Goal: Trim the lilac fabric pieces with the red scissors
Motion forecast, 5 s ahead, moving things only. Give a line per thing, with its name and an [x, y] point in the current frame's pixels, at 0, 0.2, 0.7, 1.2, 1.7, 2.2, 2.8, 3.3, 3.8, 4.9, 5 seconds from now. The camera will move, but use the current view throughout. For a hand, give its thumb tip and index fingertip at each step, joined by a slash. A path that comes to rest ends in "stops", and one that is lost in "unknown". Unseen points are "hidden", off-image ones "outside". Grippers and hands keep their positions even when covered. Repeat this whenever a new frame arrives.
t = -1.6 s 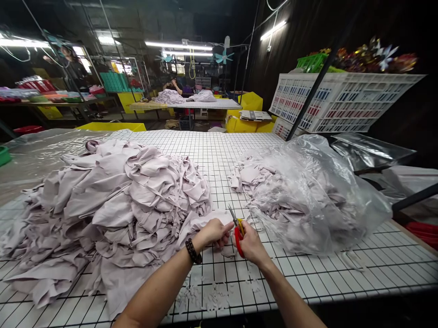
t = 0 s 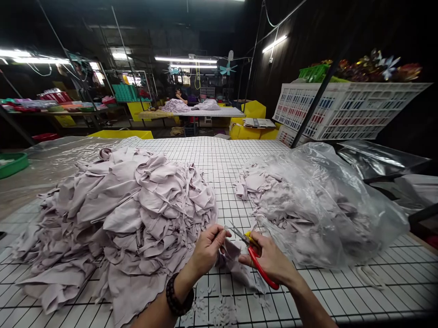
red and yellow scissors: [252, 250] [249, 251] [248, 253] [253, 252] [253, 208] [244, 197] [292, 220] [257, 253] [235, 229] [243, 230] [248, 231]
lilac fabric piece: [235, 261] [236, 262] [236, 264] [234, 263] [202, 208] [196, 182] hidden hidden hidden hidden hidden
lilac fabric piece: hidden hidden hidden hidden hidden [254, 203] [250, 232] [231, 257] [234, 274] [241, 263] [244, 266]
left hand: [227, 232]/[230, 238] [229, 236]/[233, 243] [230, 237]/[233, 247] [229, 238]/[232, 245] [197, 203]/[196, 200] [197, 189]/[200, 177] [223, 220]/[223, 224] [235, 255]/[233, 251] [222, 240]/[229, 234] [223, 259]/[225, 274] [231, 257]/[234, 266]
right hand: [242, 258]/[254, 251] [238, 260]/[251, 253] [238, 257]/[253, 256] [240, 255]/[254, 257] [250, 208]/[251, 210] [243, 200]/[242, 197] [277, 220]/[284, 220] [251, 262]/[252, 255] [232, 233]/[235, 230] [242, 232]/[244, 232] [243, 236]/[245, 233]

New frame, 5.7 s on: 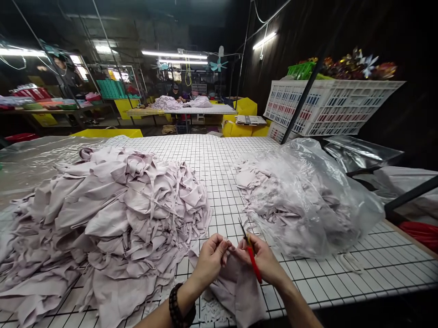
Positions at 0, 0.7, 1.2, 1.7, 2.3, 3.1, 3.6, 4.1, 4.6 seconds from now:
red and yellow scissors: [250, 251] [249, 260] [250, 263] [252, 263] [234, 270] [223, 226] [203, 252] [212, 214] [222, 222]
lilac fabric piece: [236, 287] [238, 294] [239, 296] [240, 298] [226, 291] [218, 250] [218, 255] [207, 239] [215, 238]
left hand: [228, 239]/[228, 247] [229, 246]/[233, 252] [230, 247]/[233, 254] [232, 253]/[235, 262] [190, 247]/[200, 245] [207, 249]/[211, 262] [200, 276]/[199, 288] [198, 240]/[219, 248] [206, 241]/[214, 239]
right hand: [237, 254]/[243, 251] [240, 265]/[252, 259] [240, 264]/[255, 263] [242, 261]/[256, 266] [237, 278]/[236, 275] [219, 230]/[217, 224] [207, 261]/[201, 254] [213, 218]/[214, 216] [219, 227]/[220, 222]

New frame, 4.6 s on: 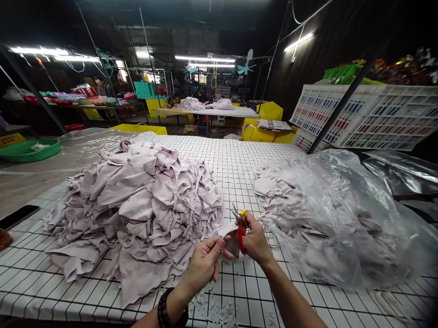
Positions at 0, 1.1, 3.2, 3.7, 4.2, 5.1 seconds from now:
red and yellow scissors: [241, 225] [247, 257] hidden hidden hidden [264, 262]
lilac fabric piece: [232, 240] [230, 258] [168, 159] hidden hidden hidden
lilac fabric piece: hidden hidden hidden [280, 189] [279, 184] [244, 234]
left hand: [224, 241]/[230, 241] [226, 245]/[227, 257] [192, 158]/[180, 156] [287, 186]/[279, 190] [280, 190]/[276, 191] [238, 237]/[242, 246]
right hand: [236, 230]/[239, 225] [240, 264]/[248, 256] unknown

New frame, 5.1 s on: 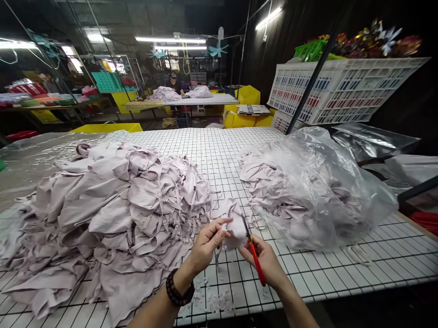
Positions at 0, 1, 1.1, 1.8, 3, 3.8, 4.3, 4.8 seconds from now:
red and yellow scissors: [252, 248] [248, 253] [249, 254] [254, 246] hidden [257, 238] [231, 233] [253, 251]
lilac fabric piece: [231, 225] [231, 223] [231, 222] [229, 225] hidden [235, 232] [231, 251] [231, 243]
left hand: [224, 231]/[229, 237] [231, 235]/[232, 243] [232, 236]/[232, 245] [232, 241]/[237, 250] [213, 235]/[214, 238] [229, 237]/[230, 244] [232, 244]/[235, 254] [229, 233]/[229, 242]
right hand: [240, 248]/[247, 251] [238, 255]/[251, 257] [239, 255]/[253, 258] [243, 243]/[246, 254] unknown

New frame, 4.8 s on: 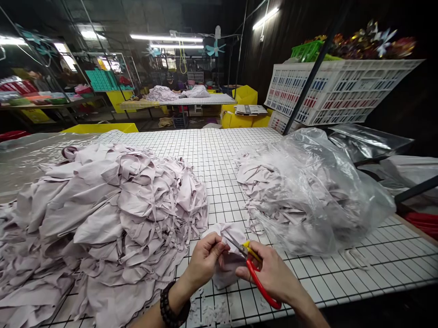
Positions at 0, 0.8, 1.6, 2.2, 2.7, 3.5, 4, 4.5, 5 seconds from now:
red and yellow scissors: [250, 261] [246, 266] [255, 260] [245, 194] [246, 196] [253, 264] [241, 219] [230, 262] [239, 236]
lilac fabric piece: hidden hidden hidden hidden [254, 184] [231, 240] [230, 245] [227, 233] [228, 244]
left hand: [225, 243]/[225, 252] [227, 247]/[224, 258] [226, 245]/[228, 255] [208, 238]/[211, 235] unknown
right hand: [241, 269]/[252, 262] [238, 269]/[249, 266] [242, 266]/[253, 267] [246, 194]/[246, 192] [246, 196]/[246, 195] [248, 266]/[248, 265] [242, 220]/[241, 217] [235, 254]/[229, 256] [230, 235]/[230, 227]

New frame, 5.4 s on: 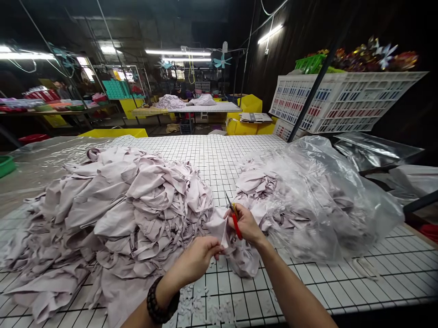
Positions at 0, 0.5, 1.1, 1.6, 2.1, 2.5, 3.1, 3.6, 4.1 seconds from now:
red and yellow scissors: [235, 216] [252, 223] [251, 256] [250, 257] [250, 258] [241, 220] [228, 218] [233, 217] hidden
lilac fabric piece: [235, 241] [235, 242] [231, 236] [231, 238] [230, 239] [232, 248] [230, 258] [227, 255] [222, 255]
left hand: [224, 245]/[225, 258] [225, 234]/[230, 245] [231, 238]/[231, 248] [231, 240]/[232, 249] [230, 239]/[230, 250] [216, 256]/[217, 270] [227, 230]/[226, 220] [216, 227]/[214, 228] [202, 230]/[198, 233]
right hand: [228, 220]/[226, 216] [240, 224]/[246, 226] [238, 263]/[251, 257] [240, 257]/[252, 259] [241, 257]/[256, 261] [243, 227]/[243, 220] [228, 223]/[229, 219] [228, 222]/[229, 220] unknown

